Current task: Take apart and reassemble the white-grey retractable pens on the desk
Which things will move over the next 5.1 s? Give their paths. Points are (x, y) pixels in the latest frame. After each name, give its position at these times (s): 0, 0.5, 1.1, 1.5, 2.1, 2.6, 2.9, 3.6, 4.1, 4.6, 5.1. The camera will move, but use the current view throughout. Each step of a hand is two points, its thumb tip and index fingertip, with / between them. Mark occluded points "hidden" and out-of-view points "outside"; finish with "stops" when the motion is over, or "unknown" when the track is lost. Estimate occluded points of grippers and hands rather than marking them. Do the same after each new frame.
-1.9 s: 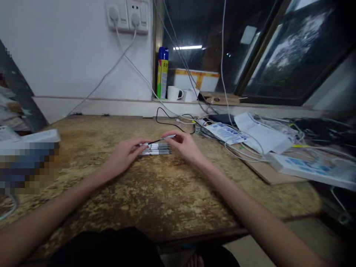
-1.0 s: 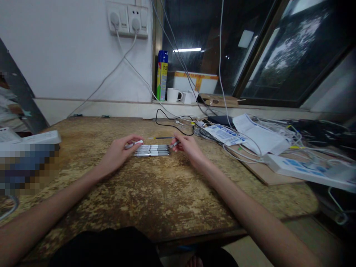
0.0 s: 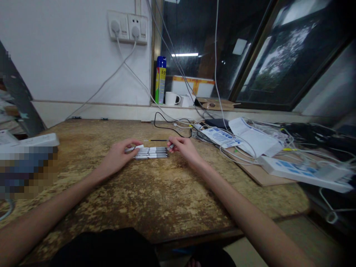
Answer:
white-grey retractable pen: (135, 148) (137, 147) (135, 146) (134, 145) (135, 146) (137, 147) (138, 149) (141, 152) (139, 151) (145, 152) (148, 151)
grey pen tip with ink refill: (166, 141) (169, 142) (164, 142) (166, 140) (167, 142) (167, 142) (163, 145) (159, 149) (164, 144) (161, 148) (160, 149)
left hand: (141, 148)/(143, 146) (142, 146)/(145, 145) (142, 146)/(143, 143) (141, 146)/(143, 143) (141, 145)/(144, 144) (143, 147)/(146, 146) (145, 149)/(148, 148) (147, 153)/(151, 152) (147, 150)/(150, 149) (148, 153)/(153, 151) (149, 154)/(153, 151)
right hand: (168, 137)/(167, 146) (171, 134)/(171, 148) (165, 142)/(166, 144) (168, 140)/(168, 141) (171, 137)/(171, 149) (171, 136)/(171, 149) (165, 142)/(167, 151) (161, 144)/(161, 154) (165, 143)/(163, 142) (157, 151)/(156, 149) (160, 150)/(156, 148)

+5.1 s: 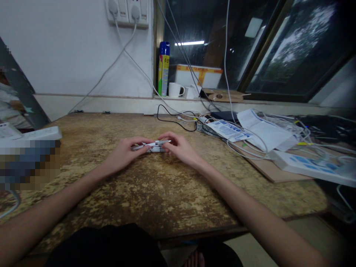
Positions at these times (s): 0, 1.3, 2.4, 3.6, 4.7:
white-grey retractable pen: (150, 145) (150, 145) (149, 139) (172, 136) (168, 134)
left hand: (151, 147)/(156, 144) (151, 146)/(155, 145) (150, 139)/(150, 150) (135, 145)/(138, 152) (138, 150)/(140, 156)
right hand: (163, 144)/(159, 141) (162, 139)/(166, 151) (155, 121)/(152, 132) (183, 116)/(179, 121) (177, 114)/(174, 116)

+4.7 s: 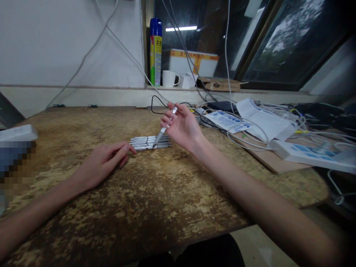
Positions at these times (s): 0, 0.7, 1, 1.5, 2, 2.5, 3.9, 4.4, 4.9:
white-grey retractable pen: (165, 128) (169, 134) (168, 134) (170, 133) (175, 132) (151, 150) (156, 170) stops
left hand: (131, 149)/(134, 155) (133, 151)/(136, 156) (133, 150)/(136, 156) (133, 151)/(136, 157) (142, 143)/(148, 136) (148, 158)/(149, 152) (139, 177)/(140, 174) (140, 177)/(141, 175) (140, 178)/(141, 177)
right hand: (175, 104)/(171, 107) (181, 108)/(174, 115) (179, 109)/(173, 115) (183, 105)/(175, 111) (171, 101)/(166, 114) (145, 155)/(152, 151) (162, 154)/(164, 157) (165, 148)/(162, 147) (163, 150)/(164, 150)

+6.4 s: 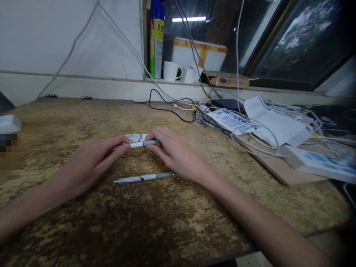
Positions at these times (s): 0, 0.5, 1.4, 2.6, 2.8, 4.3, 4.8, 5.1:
white-grey retractable pen: (139, 145) (140, 151) (140, 152) (116, 140) (118, 143) stops
grey pen tip with ink refill: hidden hidden (154, 150) (161, 131) (158, 133) (161, 135) (158, 136) (157, 138)
left hand: (130, 150)/(132, 150) (130, 155)/(134, 155) (131, 156)/(132, 160) (125, 144)/(121, 138) (127, 148)/(125, 141) (130, 148)/(133, 141) stops
right hand: (146, 147)/(146, 148) (144, 153)/(145, 155) (143, 157)/(143, 153) (167, 129)/(163, 128) (161, 133)/(157, 133) (167, 130)/(162, 131) (160, 131)/(160, 144) (158, 135)/(159, 146)

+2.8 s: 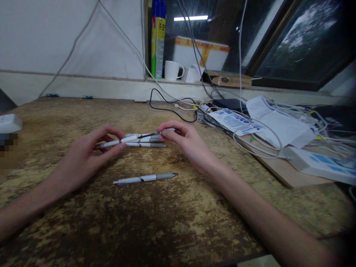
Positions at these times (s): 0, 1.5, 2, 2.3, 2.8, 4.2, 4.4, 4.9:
grey pen tip with ink refill: (159, 133) (161, 135) (158, 135) (158, 138) (162, 133) (166, 126) (165, 123) (165, 130)
left hand: (127, 148)/(125, 141) (129, 148)/(133, 141) (129, 147)/(133, 140) (128, 148)/(133, 141) (127, 146)/(130, 139) (125, 143)/(129, 139) stops
right hand: (162, 133)/(157, 133) (167, 130)/(162, 131) (160, 131)/(160, 144) (158, 135)/(159, 146) (167, 126)/(165, 139) (172, 123)/(168, 132) (170, 125)/(166, 131) (166, 132)/(164, 132)

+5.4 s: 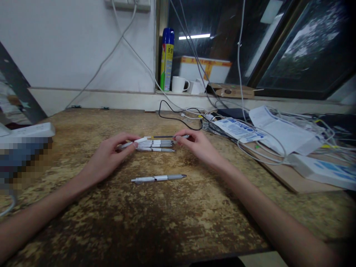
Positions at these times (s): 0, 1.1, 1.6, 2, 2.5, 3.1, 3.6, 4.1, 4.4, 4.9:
white-grey retractable pen: (133, 143) (132, 144) (134, 145) (138, 151) (139, 152) (137, 150) (136, 150) (140, 152) (146, 151) (152, 155)
grey pen tip with ink refill: (174, 137) (172, 137) (171, 139) (165, 151) (167, 152) (172, 142) (172, 142) (169, 145) (167, 147) hidden
left hand: (140, 143)/(143, 142) (139, 144)/(143, 143) (141, 147)/(145, 145) (144, 154)/(149, 151) (146, 154)/(149, 152) (145, 150)/(147, 149) (145, 150)/(148, 148) (146, 154)/(151, 152) (147, 155)/(151, 154) (149, 158)/(153, 156)
right hand: (176, 138)/(173, 141) (177, 133)/(175, 144) (175, 135)/(173, 146) (165, 147)/(165, 158) (165, 145)/(163, 158) (177, 137)/(172, 139) (176, 138)/(171, 139) (165, 146)/(162, 146) (163, 150)/(159, 150) (163, 144)/(159, 149)

